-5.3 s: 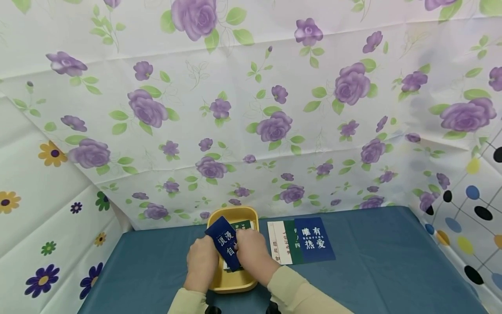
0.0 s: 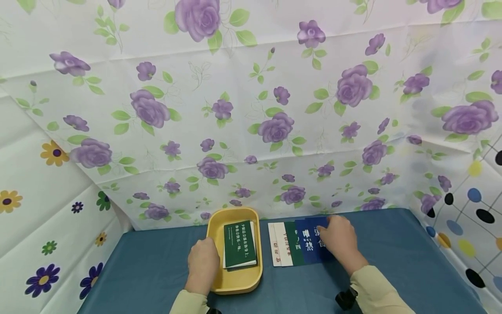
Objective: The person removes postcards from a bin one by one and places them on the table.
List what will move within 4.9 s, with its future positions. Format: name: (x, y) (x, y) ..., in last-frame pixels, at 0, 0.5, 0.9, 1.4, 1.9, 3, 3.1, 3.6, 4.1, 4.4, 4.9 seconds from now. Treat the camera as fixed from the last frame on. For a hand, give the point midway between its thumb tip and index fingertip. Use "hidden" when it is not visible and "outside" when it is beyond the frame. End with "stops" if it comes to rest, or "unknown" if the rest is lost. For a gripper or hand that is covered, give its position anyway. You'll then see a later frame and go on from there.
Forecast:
green postcard with lines of white text: (239, 243) (239, 243) (239, 243) (239, 243) (239, 244) (230, 243) (230, 243) (244, 227) (279, 210) (303, 204) (330, 212)
right hand: (317, 223) (257, 224) (235, 239) (234, 241) (231, 251) (236, 242) (236, 241) (249, 224) (282, 211) (305, 208) (333, 217)

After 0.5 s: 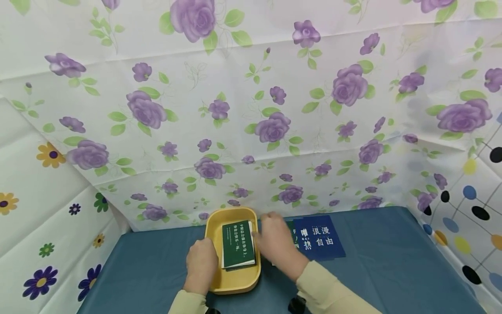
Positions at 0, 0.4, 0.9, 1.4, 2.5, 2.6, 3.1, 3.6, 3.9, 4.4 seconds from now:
green postcard with lines of white text: (238, 243) (238, 243) (237, 243) (237, 244) (228, 243) (228, 243) (242, 226) (277, 210) (300, 203) (328, 211)
right hand: (255, 224) (233, 239) (232, 241) (230, 251) (234, 242) (234, 241) (247, 223) (279, 210) (302, 207) (331, 216)

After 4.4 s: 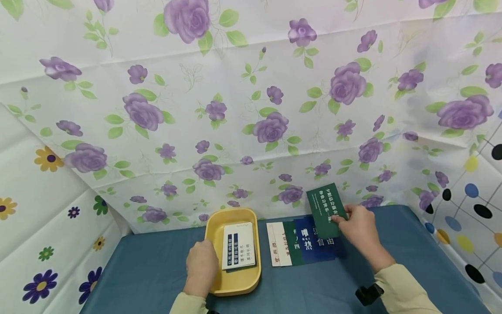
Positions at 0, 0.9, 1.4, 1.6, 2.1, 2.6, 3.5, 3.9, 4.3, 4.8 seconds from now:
green postcard with lines of white text: (328, 211) (334, 232) (333, 235) stops
right hand: (331, 216) (339, 233) (338, 238) (338, 238) (338, 241) (337, 241) (337, 238) (317, 221) (278, 217) (237, 232)

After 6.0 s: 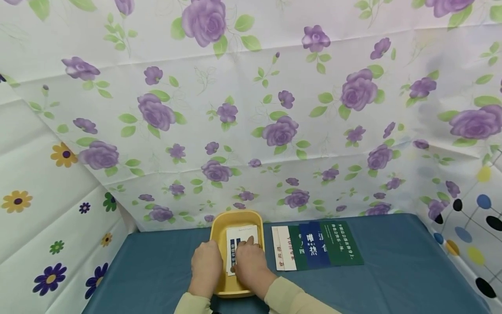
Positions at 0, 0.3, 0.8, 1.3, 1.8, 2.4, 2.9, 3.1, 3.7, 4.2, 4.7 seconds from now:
white postcard with two blue text stripes: (242, 249) (240, 249) (239, 253) (238, 252) (238, 255) (235, 248) (247, 229) (259, 222) (324, 203) (350, 221) (351, 234)
right hand: (236, 254) (237, 254) (237, 257) (239, 257) (243, 247) (242, 246) (253, 232) (263, 226) (327, 210) (353, 227) (354, 241)

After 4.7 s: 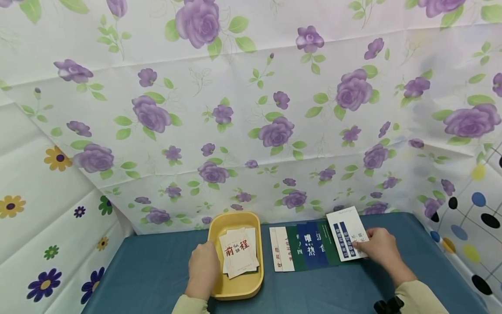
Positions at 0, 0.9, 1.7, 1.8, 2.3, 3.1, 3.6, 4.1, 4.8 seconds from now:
right hand: (352, 241) (352, 240) (353, 237) (351, 231) (325, 210) (275, 208) (243, 229) (233, 247) (234, 250)

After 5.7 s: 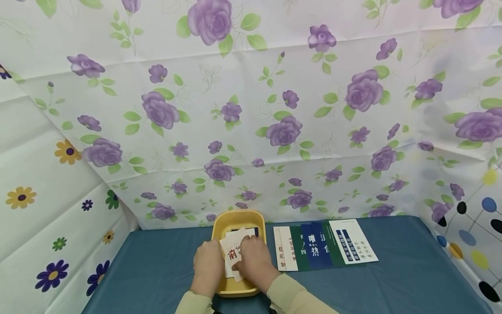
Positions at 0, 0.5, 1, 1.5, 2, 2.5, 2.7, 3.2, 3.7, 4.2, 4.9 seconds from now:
cream postcard with red 前程 lettering: (239, 252) (239, 254) (237, 249) (239, 240) (297, 219) (353, 223) (361, 231) (361, 237) stops
right hand: (237, 253) (241, 248) (238, 240) (244, 231) (300, 215) (357, 218) (364, 226) (364, 234) stops

